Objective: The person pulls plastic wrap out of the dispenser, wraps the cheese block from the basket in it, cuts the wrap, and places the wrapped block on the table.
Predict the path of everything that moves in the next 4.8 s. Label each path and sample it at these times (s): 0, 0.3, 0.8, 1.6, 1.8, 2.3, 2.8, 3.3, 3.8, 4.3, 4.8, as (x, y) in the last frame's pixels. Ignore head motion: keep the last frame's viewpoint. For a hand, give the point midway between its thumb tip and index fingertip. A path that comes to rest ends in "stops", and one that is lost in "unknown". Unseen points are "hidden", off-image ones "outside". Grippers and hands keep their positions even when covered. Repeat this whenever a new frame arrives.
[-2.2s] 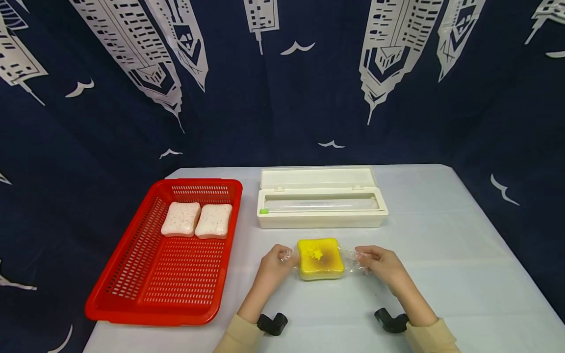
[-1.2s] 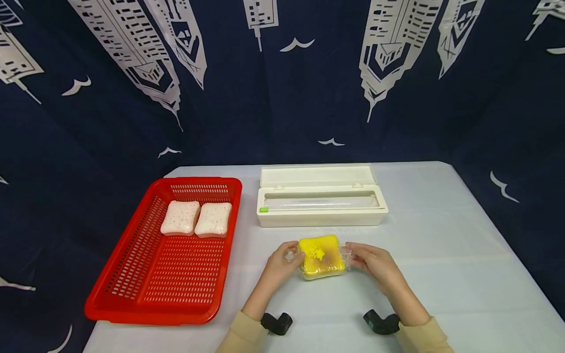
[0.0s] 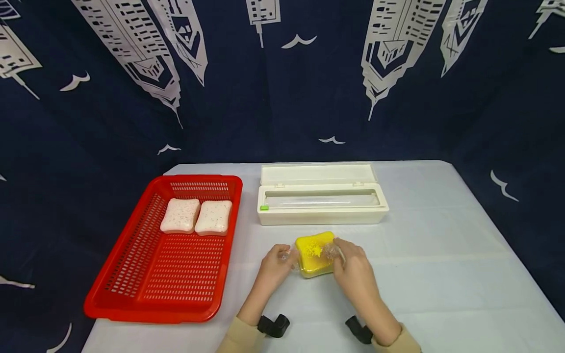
left hand: (300, 250) (295, 256) (288, 253) (316, 255) (322, 261) (332, 268) (298, 243) (306, 249) (306, 234) (307, 264) (295, 259)
right hand: (339, 248) (338, 249) (330, 251) (328, 253) (328, 253) (328, 252) (339, 243) (332, 248) (337, 238) (338, 265) (333, 264)

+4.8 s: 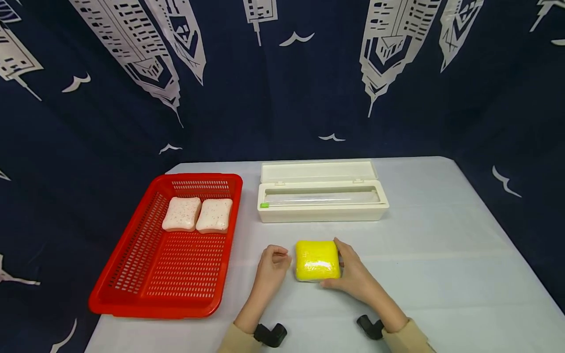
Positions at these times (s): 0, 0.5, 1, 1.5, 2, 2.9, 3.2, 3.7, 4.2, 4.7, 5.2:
yellow cheese block in plastic wrap: (317, 261) (318, 260) (402, 223) (420, 214) (413, 217) (432, 219) stops
left hand: (295, 256) (286, 252) (283, 256) (285, 258) (286, 261) (275, 212) (277, 203) (280, 200) (279, 196) (276, 193) (277, 182)
right hand: (333, 260) (335, 257) (422, 222) (441, 209) (436, 212) (388, 198) (384, 195) (379, 192) (373, 192) (376, 190) (382, 178)

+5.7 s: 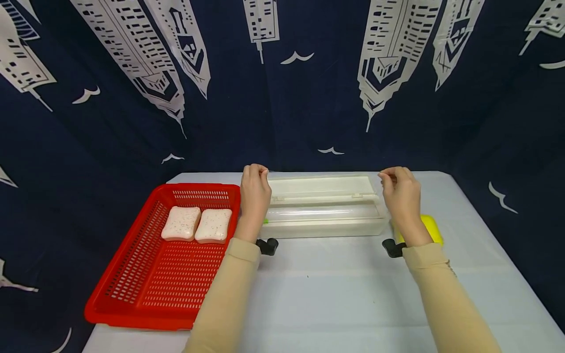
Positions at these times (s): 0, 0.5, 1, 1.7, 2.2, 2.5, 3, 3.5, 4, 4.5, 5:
sheet of clear plastic wrap: (323, 189) (326, 180) (331, 168) (332, 183) (329, 238) (329, 268) (326, 275) stops
left hand: (272, 171) (272, 150) (270, 132) (263, 164) (274, 258) (277, 306) (272, 327) (270, 328) (271, 324) (268, 324) (212, 234)
right hand: (389, 174) (399, 160) (413, 144) (422, 165) (413, 260) (414, 308) (398, 322) (393, 325) (391, 323) stops

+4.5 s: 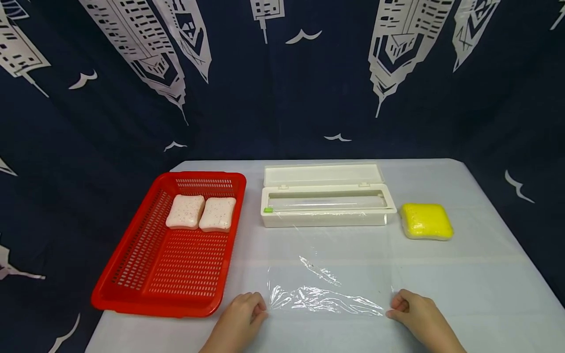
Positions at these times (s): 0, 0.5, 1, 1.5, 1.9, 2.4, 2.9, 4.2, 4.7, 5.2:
white speckled cheese block: (217, 215) (217, 215) (218, 214) (218, 213) (218, 208) (204, 182) (259, 210) (331, 274) stops
left hand: (273, 314) (215, 225) (220, 212) (221, 214) (218, 206) (203, 186) (258, 215) (329, 282) (291, 292) (280, 305)

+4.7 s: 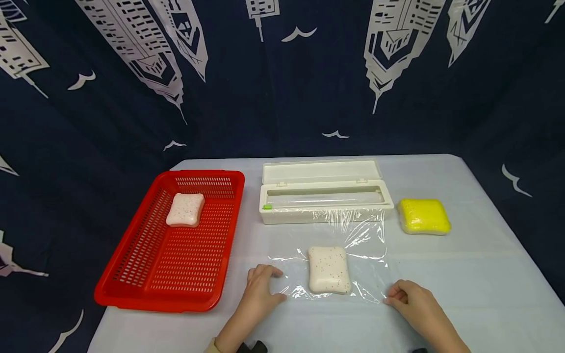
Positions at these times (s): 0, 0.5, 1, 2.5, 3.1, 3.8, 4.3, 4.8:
sheet of clear plastic wrap: (328, 261) (328, 261) (329, 260) (328, 255) (329, 252) stops
left hand: (290, 287) (280, 300) (278, 295) (278, 286) (272, 224) (279, 213) stops
right hand: (393, 299) (392, 306) (396, 301) (387, 285) (398, 217) (386, 211) (386, 212) (389, 204)

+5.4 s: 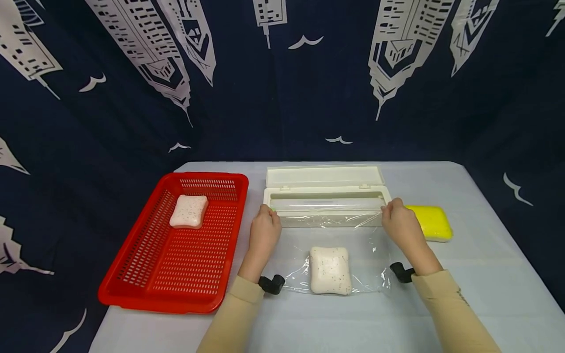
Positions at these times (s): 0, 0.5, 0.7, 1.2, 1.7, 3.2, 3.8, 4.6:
white speckled cheese block: (330, 271) (330, 271) (330, 271) (330, 271) (330, 271) (330, 271) (327, 270) (328, 301)
sheet of clear plastic wrap: (331, 251) (331, 252) (331, 252) (331, 252) (330, 252) (329, 254) (330, 260) (332, 278)
left hand: (279, 215) (280, 218) (279, 218) (278, 217) (278, 221) (282, 281) (283, 294) (278, 326)
right hand: (393, 209) (395, 213) (395, 213) (398, 214) (399, 217) (394, 277) (392, 300) (401, 338)

